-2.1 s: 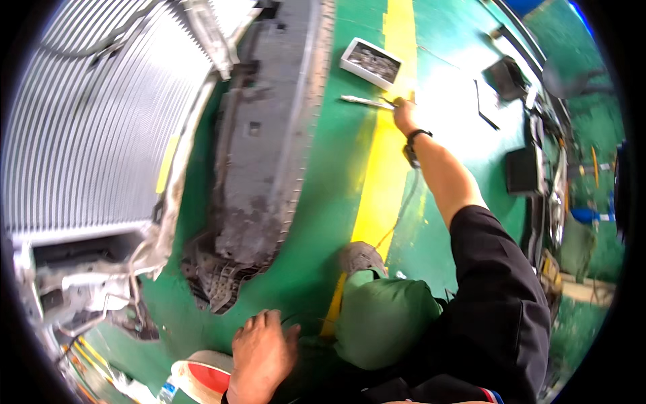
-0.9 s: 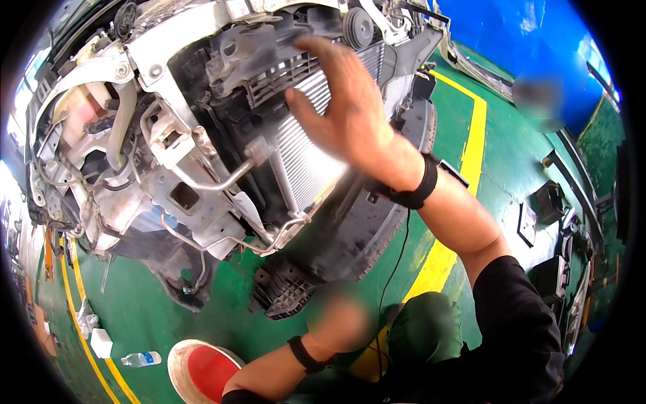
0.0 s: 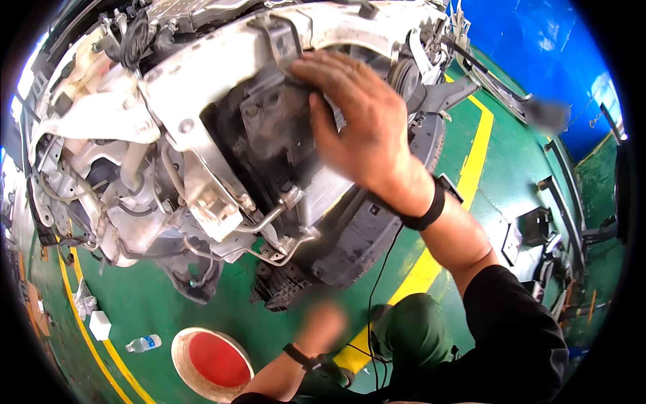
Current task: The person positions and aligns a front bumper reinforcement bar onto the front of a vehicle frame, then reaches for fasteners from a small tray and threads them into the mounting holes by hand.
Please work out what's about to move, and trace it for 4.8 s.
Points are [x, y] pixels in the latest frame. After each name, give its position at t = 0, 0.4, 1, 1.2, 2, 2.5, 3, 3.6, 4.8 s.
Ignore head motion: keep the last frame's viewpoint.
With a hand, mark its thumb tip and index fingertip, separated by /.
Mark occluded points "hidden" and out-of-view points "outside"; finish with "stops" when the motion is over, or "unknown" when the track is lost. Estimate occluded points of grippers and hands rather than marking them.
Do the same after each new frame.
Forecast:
left hand: [349, 317]/[336, 307] [355, 312]/[333, 298] outside outside outside outside [355, 267]/[362, 281] [351, 281]/[323, 255] [578, 179]/[579, 176]
right hand: [322, 92]/[307, 68] [328, 135]/[296, 82] [607, 250]/[603, 245] unknown

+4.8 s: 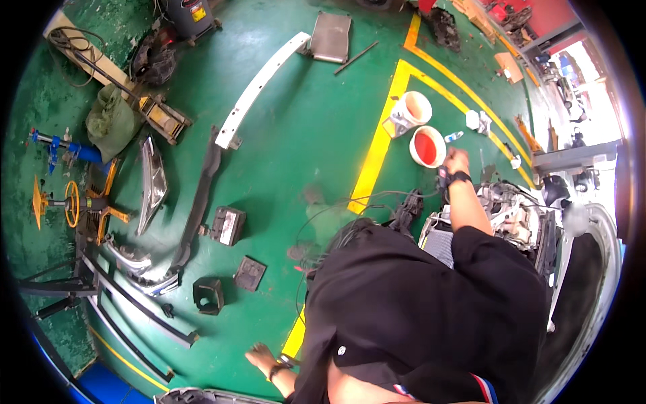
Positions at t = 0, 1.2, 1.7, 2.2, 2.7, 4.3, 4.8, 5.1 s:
white metal bumper reinforcement bar: [254, 84] [254, 84] [254, 84] [254, 84] [254, 84] [298, 19] [294, 22] [290, 52]
left hand: [253, 340]/[254, 343] [233, 247]/[239, 246] [204, 121]/[209, 124] [243, 152]/[248, 152] [269, 146]/[274, 151] [274, 59]/[290, 68] [288, 76]/[284, 71] [292, 87]/[289, 90]
right hand: [450, 155]/[450, 156] [467, 137]/[465, 130] [457, 98]/[460, 97] [389, 12]/[389, 11] [292, 33]/[294, 35] [291, 1]/outside outside outside

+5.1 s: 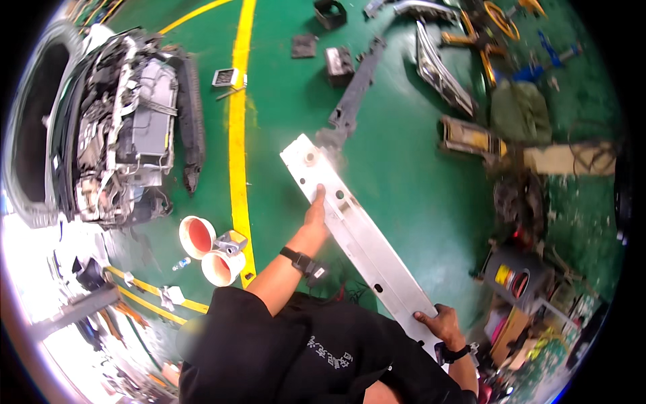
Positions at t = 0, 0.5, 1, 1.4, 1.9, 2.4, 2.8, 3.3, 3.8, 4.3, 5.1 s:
white metal bumper reinforcement bar: [367, 249] [323, 198] [260, 185] [232, 169] [217, 136] [219, 101] [223, 94] [219, 86] [222, 82] [240, 81] [247, 82]
left hand: [320, 182]/[331, 187] [213, 162]/[241, 154] [171, 220]/[180, 199] [164, 239]/[170, 222] [159, 193]/[177, 194] [158, 167]/[171, 170] [163, 162]/[178, 167] [171, 155]/[182, 158] [169, 122]/[183, 124] [193, 108]/[206, 110] [196, 117]/[208, 119]
right hand: [417, 312]/[434, 313] [397, 254]/[429, 238] [306, 153]/[331, 121] [215, 128]/[230, 94] [170, 123]/[178, 98] [174, 84]/[181, 70] [180, 69]/[186, 60] [173, 73]/[180, 65] [188, 62]/[191, 61] [210, 61]/[211, 60] [217, 51]/[235, 57]

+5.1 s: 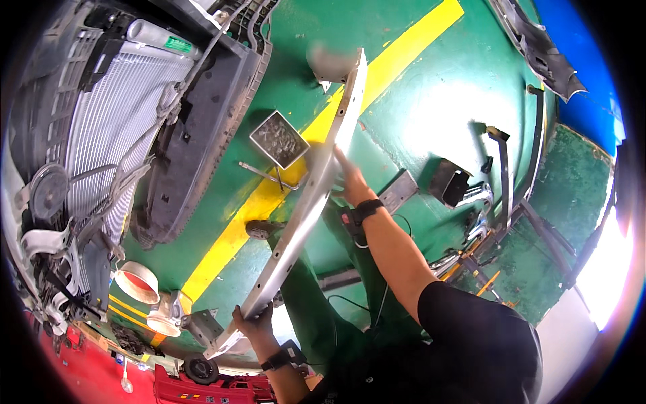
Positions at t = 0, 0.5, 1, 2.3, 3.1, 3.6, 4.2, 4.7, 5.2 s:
white metal bumper reinforcement bar: [311, 202] [315, 194] [305, 166] [249, 145] [249, 121] [210, 100] [187, 98] [181, 94] [165, 98]
left hand: [233, 307]/[242, 297] [231, 309]/[242, 297] [212, 322]/[217, 303] [202, 318]/[209, 299] [207, 289]/[214, 271] [172, 280]/[170, 261] [161, 291]/[157, 270] [156, 292]/[151, 273] [140, 286]/[136, 273]
right hand: [338, 147]/[342, 165] [320, 156]/[330, 150] [285, 172]/[312, 148] [222, 162]/[263, 127] [222, 141]/[265, 105] [191, 136]/[229, 92] [173, 139]/[211, 99] [169, 137]/[205, 96] [156, 132]/[195, 95]

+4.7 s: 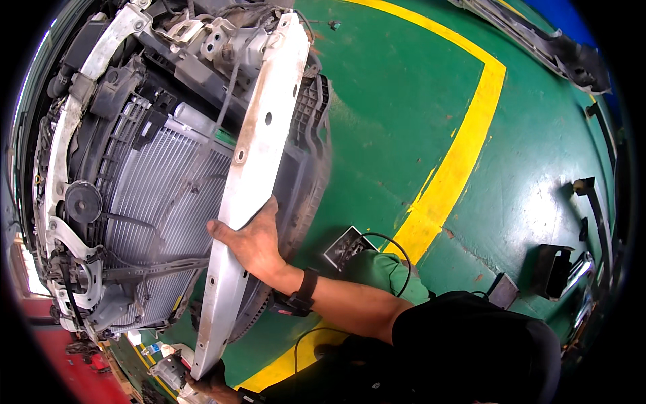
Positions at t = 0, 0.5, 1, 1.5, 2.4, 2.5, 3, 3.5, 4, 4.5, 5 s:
white metal bumper reinforcement bar: [245, 197] [231, 199] [229, 207] [202, 309] [182, 297] [182, 298] [179, 311] [178, 319] [188, 285] [202, 232] [202, 271]
left hand: [183, 371]/[188, 356] [172, 360]/[174, 349] [174, 356]/[184, 344] [169, 356]/[174, 343] [155, 348]/[156, 333] [156, 348]/[158, 333] [153, 355]/[155, 342] [156, 359]/[158, 341] [161, 351]/[151, 347] [145, 356]/[149, 339] [157, 361]/[160, 337]
right hand: [212, 224]/[258, 195] [201, 215]/[248, 193] [204, 216]/[248, 190] [215, 193]/[217, 179] [218, 151]/[222, 134] [214, 151]/[218, 138] [194, 181]/[204, 150] [230, 231]/[181, 181] [189, 182]/[233, 150] [189, 203]/[244, 196] [212, 182]/[230, 173]

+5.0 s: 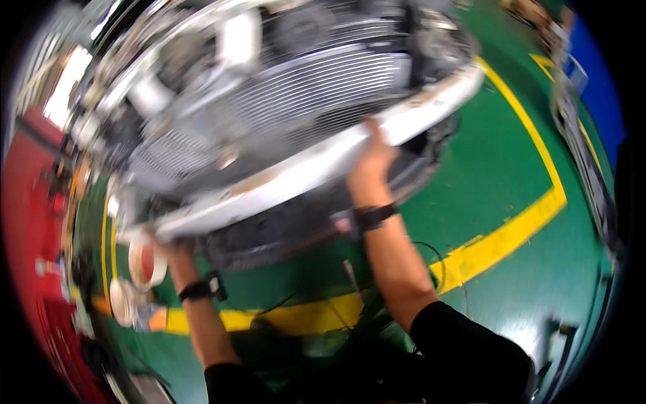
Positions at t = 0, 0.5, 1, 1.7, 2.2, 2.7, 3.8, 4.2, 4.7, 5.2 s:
white metal bumper reinforcement bar: [293, 179] [255, 203] [268, 204] [258, 202] [251, 184] [256, 173] [245, 103] [274, 143] [261, 180] [237, 195]
left hand: [150, 228]/[169, 210] [172, 236]/[185, 209] [176, 234]/[189, 216] [164, 235]/[182, 212] [150, 224]/[170, 197] [149, 219]/[169, 190] [168, 219]/[164, 199] [201, 216]/[194, 211] [178, 227]/[179, 199] [176, 233]/[170, 203]
right hand: [374, 120]/[380, 126] [423, 111]/[409, 105] [431, 105]/[419, 106] [426, 85]/[419, 97] [429, 74]/[419, 86] [438, 71]/[429, 85] [427, 53]/[417, 65] [410, 65]/[403, 77] [429, 78]/[414, 87] [410, 83]/[395, 90]

